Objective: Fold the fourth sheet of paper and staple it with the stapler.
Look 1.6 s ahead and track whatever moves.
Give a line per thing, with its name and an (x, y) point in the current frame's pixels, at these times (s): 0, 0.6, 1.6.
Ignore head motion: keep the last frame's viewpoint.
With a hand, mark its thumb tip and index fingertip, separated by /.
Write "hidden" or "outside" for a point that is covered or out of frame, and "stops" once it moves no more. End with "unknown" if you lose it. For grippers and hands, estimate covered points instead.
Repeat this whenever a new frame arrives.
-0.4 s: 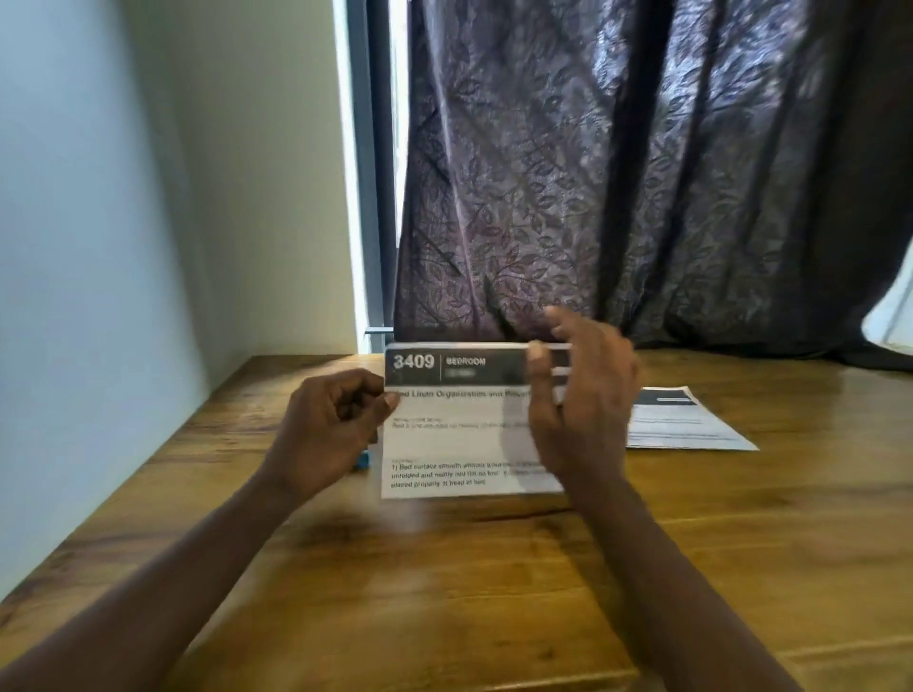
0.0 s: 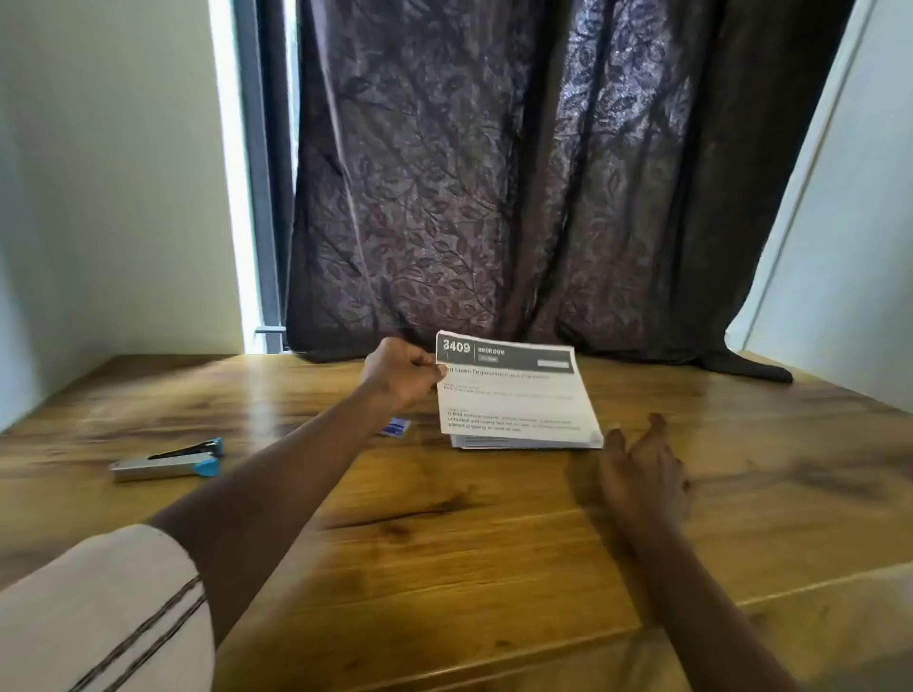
white printed paper with black 3409 header: (515, 391) (532, 416) (510, 409)
left hand: (444, 367)/(440, 378) (510, 450)/(500, 400) (175, 461)/(191, 436)
right hand: (615, 432)/(657, 422) (570, 445)/(610, 419) (522, 465)/(554, 423)

